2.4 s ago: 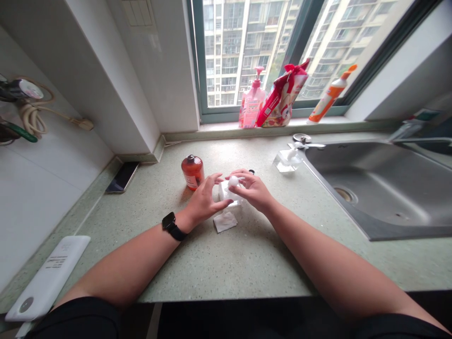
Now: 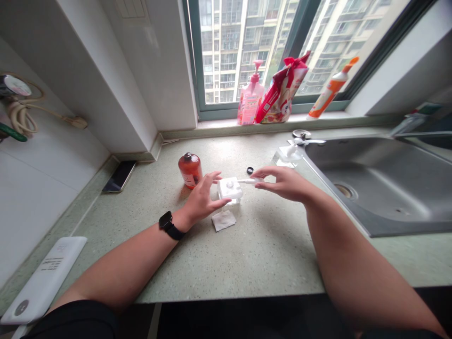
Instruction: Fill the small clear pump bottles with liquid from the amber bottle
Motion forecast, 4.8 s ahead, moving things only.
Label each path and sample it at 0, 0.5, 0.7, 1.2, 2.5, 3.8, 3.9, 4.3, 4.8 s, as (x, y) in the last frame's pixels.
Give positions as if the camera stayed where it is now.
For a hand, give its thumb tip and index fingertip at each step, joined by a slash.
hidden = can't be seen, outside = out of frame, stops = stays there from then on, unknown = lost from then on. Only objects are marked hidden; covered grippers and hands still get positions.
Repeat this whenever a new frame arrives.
amber bottle: (190, 169) (190, 169) (190, 169) (190, 169) (190, 169) (203, 177) stops
small clear square bottle: (230, 190) (230, 190) (230, 190) (230, 190) (228, 190) (237, 174) (239, 169) (241, 145) (235, 159)
white pump head with tube: (254, 181) (270, 171) (269, 171) (267, 171) (267, 171) (267, 171) (267, 171) (267, 171) hidden
left hand: (230, 200)/(222, 174) (228, 199)/(222, 174) (228, 199)/(222, 174) (229, 199)/(223, 174) (192, 167)/(171, 146) (209, 187)/(200, 166) stops
right hand: (254, 184)/(251, 180) (270, 174)/(269, 174) (269, 173)/(267, 173) (267, 174)/(266, 172) (234, 203)/(233, 188) (238, 187)/(238, 170) (239, 181)/(241, 164) (241, 159)/(244, 140) (240, 172)/(239, 149)

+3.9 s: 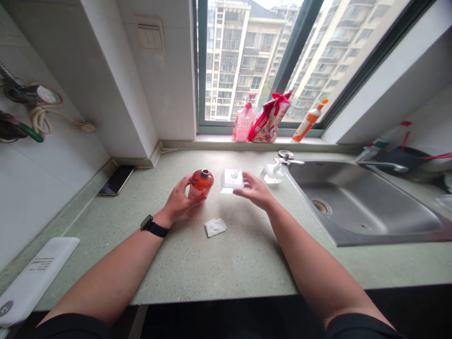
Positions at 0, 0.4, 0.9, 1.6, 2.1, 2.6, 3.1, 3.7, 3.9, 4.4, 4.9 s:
small clear square bottle: (232, 181) (235, 161) (229, 172) (232, 173) (233, 172) stops
right hand: (232, 192)/(234, 177) (234, 173)/(238, 156) (233, 184)/(233, 164) (234, 184)/(231, 166) (236, 182)/(232, 163) (237, 180)/(231, 160) (238, 179)/(231, 160) stops

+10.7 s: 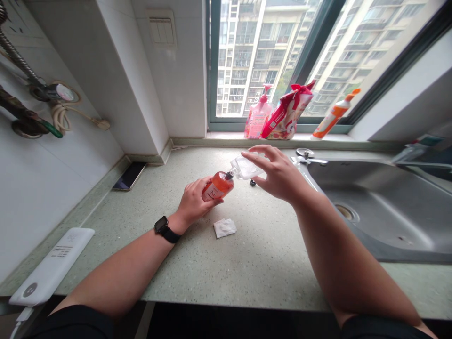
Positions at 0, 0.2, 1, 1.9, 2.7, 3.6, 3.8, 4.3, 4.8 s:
right hand: (256, 173)/(239, 155) (256, 173)/(240, 155) (257, 173)/(239, 155) (258, 174)/(238, 155) (257, 174)/(239, 156) (259, 175)/(239, 157) (260, 175)/(239, 157) (247, 179)/(236, 156) (244, 179)/(235, 154)

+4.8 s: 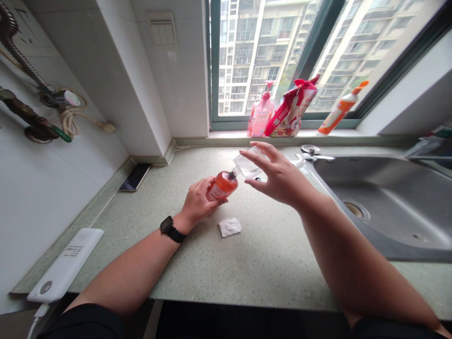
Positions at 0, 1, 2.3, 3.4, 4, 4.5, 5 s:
small clear square bottle: (249, 164) (243, 163) (236, 161) (232, 162) (226, 163) (222, 164) (220, 165)
right hand: (248, 178)/(239, 152) (245, 178)/(242, 140) (240, 176)/(232, 140) (241, 177)/(227, 144) (237, 178)/(220, 147) (236, 180)/(215, 150) (236, 180)/(212, 151)

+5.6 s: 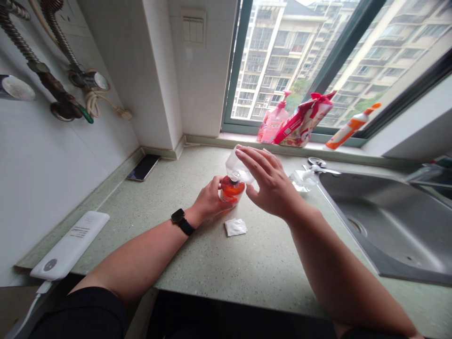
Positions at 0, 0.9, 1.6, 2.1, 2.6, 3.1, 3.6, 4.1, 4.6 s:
small clear square bottle: (239, 165) (236, 167) (238, 166) (237, 166) (237, 167) (238, 167) (253, 162) (261, 176) (261, 180)
right hand: (252, 182)/(237, 149) (250, 182)/(231, 155) (251, 182)/(234, 153) (251, 182)/(231, 155) (250, 182)/(230, 155) (250, 182)/(232, 153) (257, 179)/(258, 143) (258, 189)/(269, 162) (256, 192)/(268, 169)

